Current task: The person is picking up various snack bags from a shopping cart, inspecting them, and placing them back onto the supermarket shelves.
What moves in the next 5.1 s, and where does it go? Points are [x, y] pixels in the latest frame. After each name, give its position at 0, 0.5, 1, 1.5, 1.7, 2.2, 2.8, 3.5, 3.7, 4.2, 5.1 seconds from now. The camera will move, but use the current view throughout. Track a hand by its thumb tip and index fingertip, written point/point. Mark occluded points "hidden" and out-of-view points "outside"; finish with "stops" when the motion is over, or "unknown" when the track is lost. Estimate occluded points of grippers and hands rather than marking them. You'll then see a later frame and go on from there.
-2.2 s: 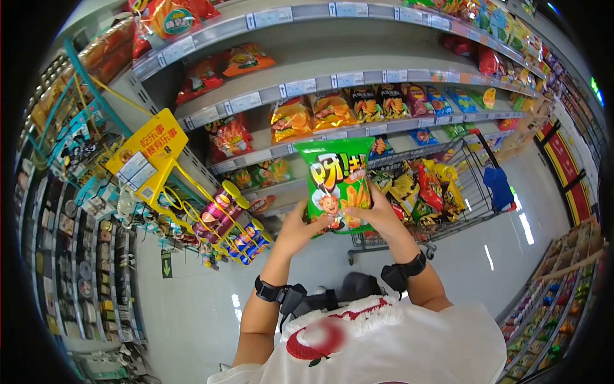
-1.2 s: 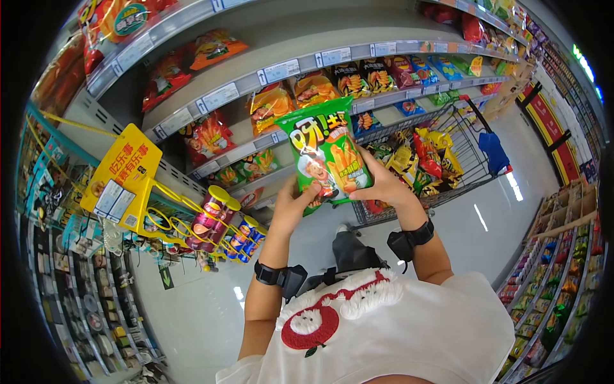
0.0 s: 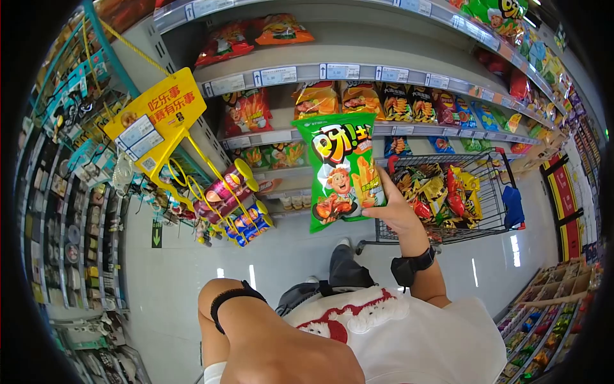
green potato stick snack bag: [342, 171] [345, 174] [335, 181] [338, 185] [339, 184] [369, 157] [371, 75] [429, 71] [428, 71] [421, 87] [461, 99]
right hand: [364, 214]/[368, 163] [358, 225]/[376, 169] [349, 233]/[364, 176] [352, 238]/[366, 181] [355, 239]/[368, 181] [378, 208]/[394, 162] [396, 107]/[403, 73] [451, 98]/[461, 91] [439, 98]/[446, 86] [415, 121]/[415, 117] [441, 125]/[446, 118]

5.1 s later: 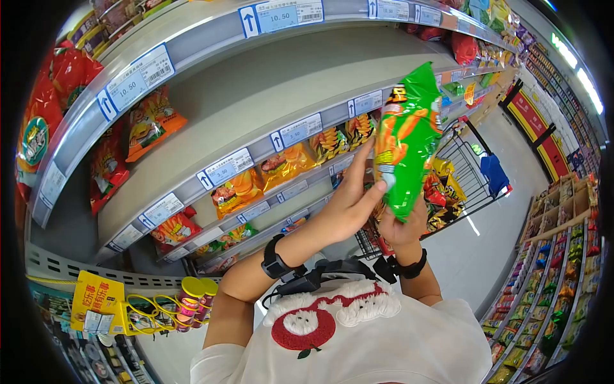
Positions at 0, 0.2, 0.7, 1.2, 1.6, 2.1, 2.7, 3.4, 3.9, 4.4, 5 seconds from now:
green potato stick snack bag: [409, 139] [413, 143] [343, 85] [278, 64] [268, 63] stops
black and yellow Lay's chip bag: hidden hidden hidden hidden hidden hidden hidden [396, 206] [392, 199] [448, 217] [477, 232]
left hand: [384, 184]/[369, 141] [392, 207]/[377, 140] [362, 151]/[309, 81] [267, 102]/[263, 60] [261, 92]/[264, 61] [312, 249]/[315, 236] [388, 254]/[383, 239] [395, 236]/[388, 216] [384, 221]/[383, 222] [437, 217]/[433, 216] [468, 261]/[463, 227]
right hand: [385, 201]/[390, 190] [423, 199]/[436, 183] [389, 124]/[393, 107] [307, 78]/[301, 52] [305, 72]/[295, 53] [353, 241]/[352, 236] [417, 274]/[422, 263] [406, 208]/[405, 204] [409, 209]/[408, 205] [458, 238]/[456, 228] [485, 246]/[488, 218]

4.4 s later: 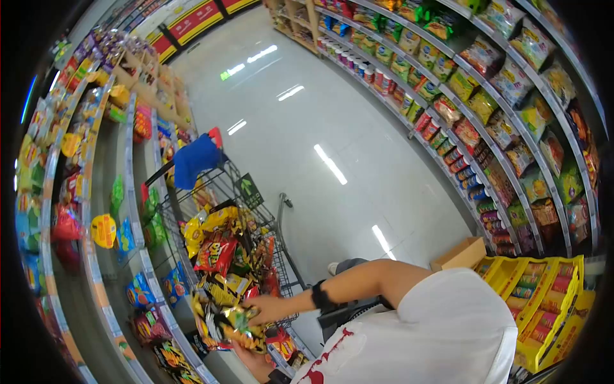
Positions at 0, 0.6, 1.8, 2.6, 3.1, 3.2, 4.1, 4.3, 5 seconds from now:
black and yellow Lay's chip bag: [230, 324] [233, 365] outside outside outside outside outside outside outside
left hand: [231, 340]/[233, 326] outside outside outside outside outside outside outside outside
right hand: [251, 325]/[242, 307] outside/[211, 364] outside outside outside outside outside/[113, 378] outside/[108, 377] outside

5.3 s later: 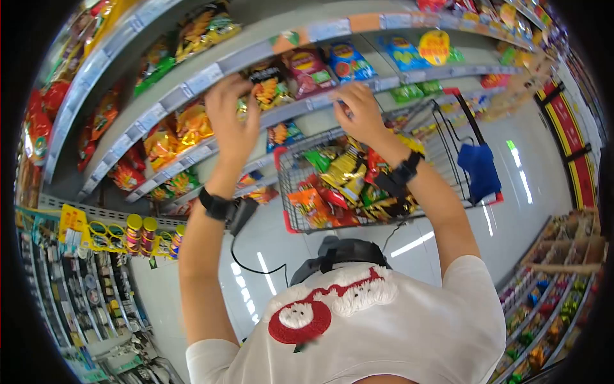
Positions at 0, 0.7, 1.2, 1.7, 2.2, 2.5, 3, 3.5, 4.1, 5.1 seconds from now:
red potato stick snack bag: [375, 165] [386, 162] [383, 150] [345, 196] [335, 251] [359, 338] outside outside outside outside
left hand: [252, 98]/[248, 85] [376, 182]/[360, 173] [379, 172]/[374, 177] [338, 210]/[339, 205] [315, 245]/[328, 236] [322, 354]/[329, 318] outside outside outside outside
right hand: [337, 103]/[336, 96] [396, 176]/[398, 178] [393, 158]/[391, 160] [350, 228]/[369, 205] [345, 296]/[381, 271] [371, 342]/[393, 318] outside outside outside outside

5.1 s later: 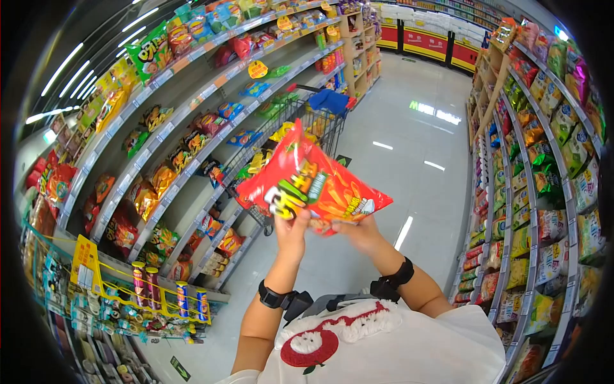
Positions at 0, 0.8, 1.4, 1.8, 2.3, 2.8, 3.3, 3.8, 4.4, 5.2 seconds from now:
red potato stick snack bag: [307, 186] [274, 216] [262, 220] [258, 220] [243, 224] [242, 220] [236, 213] [250, 218] [233, 221] [241, 217]
left hand: [304, 209]/[290, 191] [276, 242]/[271, 218] [263, 233]/[262, 216] [261, 236]/[257, 218] [253, 243]/[244, 225] [256, 241]/[241, 222] [240, 234]/[235, 214] [243, 233]/[244, 211] [237, 239]/[230, 219] [251, 242]/[241, 221]
right hand: [332, 227]/[334, 196] [315, 247]/[310, 251] [308, 244]/[295, 241] [294, 245]/[278, 240] [281, 253]/[265, 247] [281, 252]/[268, 247] [282, 248]/[278, 245] [290, 254]/[284, 252] [279, 255]/[269, 251] [287, 254]/[273, 252]

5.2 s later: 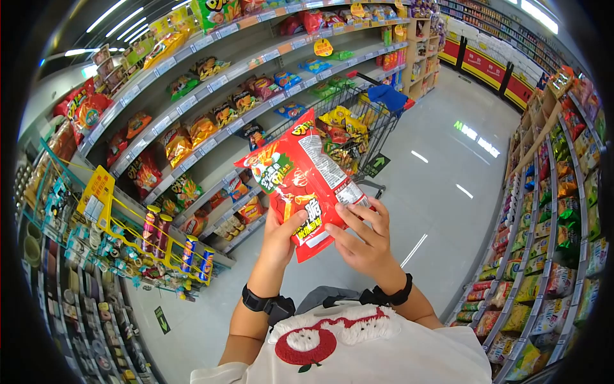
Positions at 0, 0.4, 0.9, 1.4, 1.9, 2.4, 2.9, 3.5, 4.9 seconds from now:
red potato stick snack bag: [300, 182] [308, 186] [305, 184] [298, 192] [306, 199] [312, 193] [310, 194] [309, 187] [241, 178]
left hand: [304, 212]/[295, 187] [307, 213]/[303, 191] [298, 212]/[297, 190] [288, 207]/[294, 192] [297, 210]/[303, 197] [304, 211]/[309, 192] [294, 199]/[307, 188] [309, 217]/[303, 183] [243, 201]/[227, 184]
right hand: [338, 233]/[329, 227] [341, 238]/[332, 236] [337, 241]/[330, 240] [336, 242]/[337, 241] [338, 247]/[342, 247] [349, 230]/[342, 220] [346, 223]/[334, 213] [341, 220]/[343, 191] [266, 192]/[271, 176]

